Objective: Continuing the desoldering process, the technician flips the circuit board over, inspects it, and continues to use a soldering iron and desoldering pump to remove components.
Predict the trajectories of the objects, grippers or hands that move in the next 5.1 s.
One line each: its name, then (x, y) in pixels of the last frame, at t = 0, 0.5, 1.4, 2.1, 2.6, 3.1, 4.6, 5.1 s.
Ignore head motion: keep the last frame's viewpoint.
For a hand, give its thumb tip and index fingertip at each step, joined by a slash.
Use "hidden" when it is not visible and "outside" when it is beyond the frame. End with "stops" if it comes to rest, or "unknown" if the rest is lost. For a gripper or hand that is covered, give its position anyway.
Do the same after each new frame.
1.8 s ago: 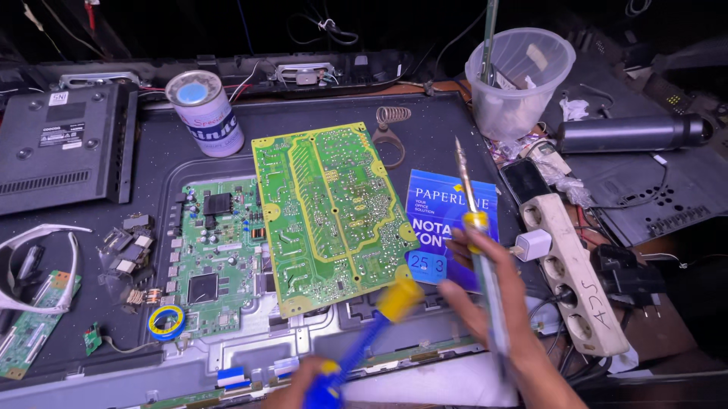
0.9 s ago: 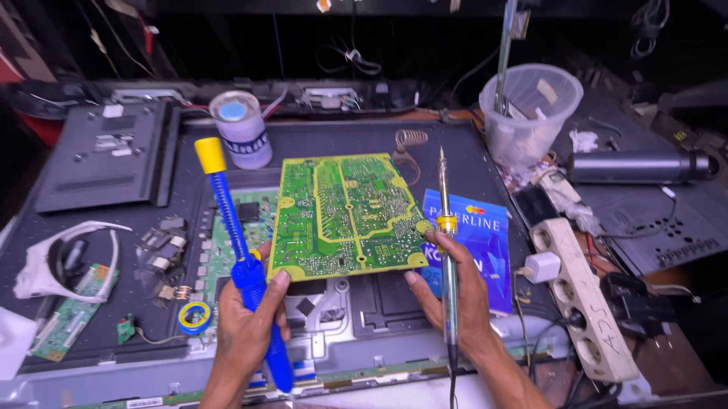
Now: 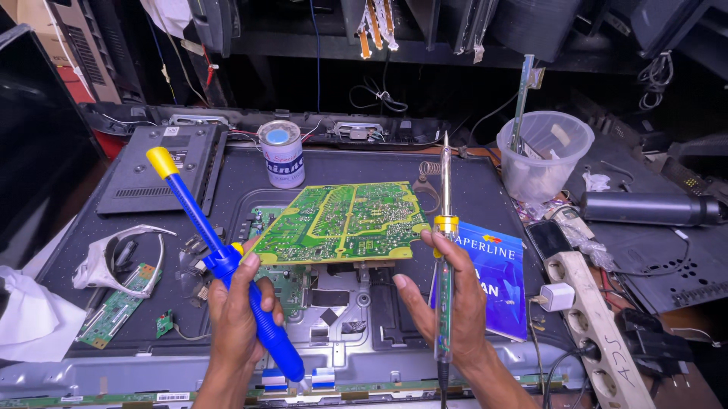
green and yellow circuit board: (344, 222) (331, 229) (295, 234) (299, 238) (300, 243) (301, 245) (300, 224) (310, 222)
blue and yellow desoldering pump: (224, 264) (217, 307) (228, 326) (239, 337) (259, 338) (277, 347) (294, 292) (304, 292)
soldering iron with yellow collar: (445, 248) (438, 269) (381, 295) (387, 294) (389, 292) (396, 286) (410, 290) (416, 292)
left hand: (254, 257)/(259, 238) (259, 312)/(242, 271) (247, 338)/(227, 297) (255, 344)/(237, 314) (265, 354)/(254, 313) (295, 352)/(271, 324) (290, 281)/(267, 267) (307, 281)/(281, 265)
right hand: (400, 280)/(437, 236) (394, 307)/(428, 259) (353, 331)/(368, 291) (356, 333)/(377, 287) (358, 331)/(377, 284) (362, 329)/(386, 279) (376, 324)/(404, 278) (380, 322)/(410, 278)

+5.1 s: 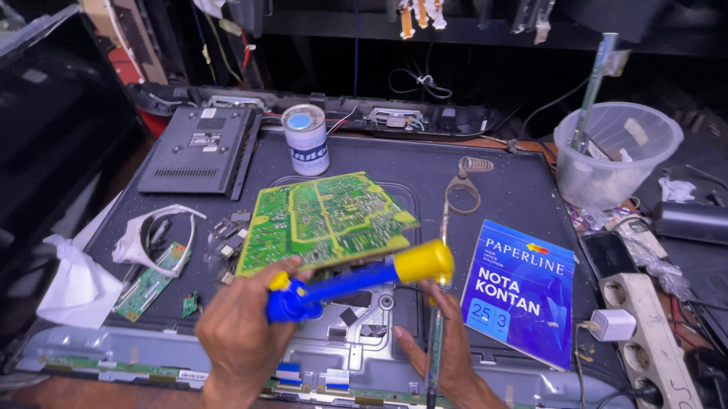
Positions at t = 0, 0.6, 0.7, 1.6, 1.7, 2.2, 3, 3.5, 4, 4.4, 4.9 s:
green and yellow circuit board: (324, 220) (322, 256) (321, 256) (324, 255) stops
blue and yellow desoldering pump: (313, 295) (314, 382) (309, 378) (271, 349) (270, 350) (268, 350) (289, 391) (275, 359) (268, 354) (275, 327) (291, 320)
soldering iron with yellow collar: (439, 301) (431, 294) (428, 295) (421, 297) (421, 296) (420, 296) (443, 311) (477, 316) (475, 326) (468, 325) (466, 339)
left hand: (316, 284)/(289, 265) (307, 365)/(295, 343) (309, 370)/(295, 346) (296, 366)/(257, 354) (297, 367)/(258, 353) (294, 364)/(256, 345) outside/(306, 391) (259, 378)/(303, 349) (227, 364)/(290, 344) (256, 350)/(302, 304) (265, 336)/(307, 300)
right hand: (397, 329)/(434, 286) (394, 340)/(426, 282) (390, 340)/(422, 282) (388, 340)/(414, 287) (387, 339)/(413, 286) (389, 340)/(413, 285) (421, 334)/(439, 301) (492, 328)/(480, 302) (489, 327)/(473, 312) (474, 336)/(471, 316) (465, 344)/(469, 333)

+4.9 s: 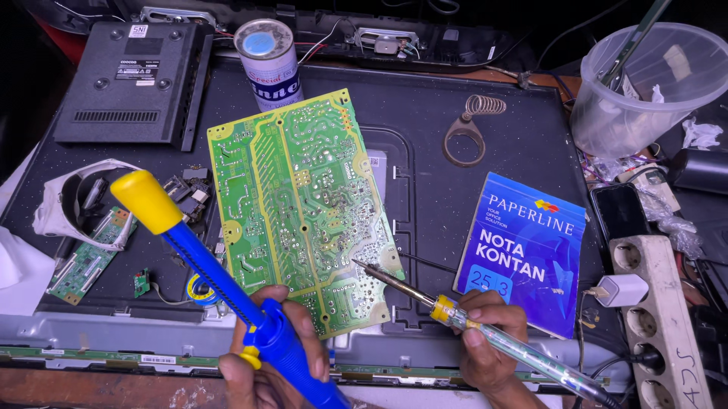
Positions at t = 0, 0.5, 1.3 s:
blue and yellow desoldering pump: (259, 325) (237, 319) (262, 293)
soldering iron with yellow collar: (472, 325) (481, 324) (626, 236)
left hand: (222, 356)/(281, 293) (212, 356)/(259, 287) (290, 312)/(228, 255)
right hand: (471, 331)/(476, 318) (482, 326)/(490, 314) (605, 230)/(622, 197)

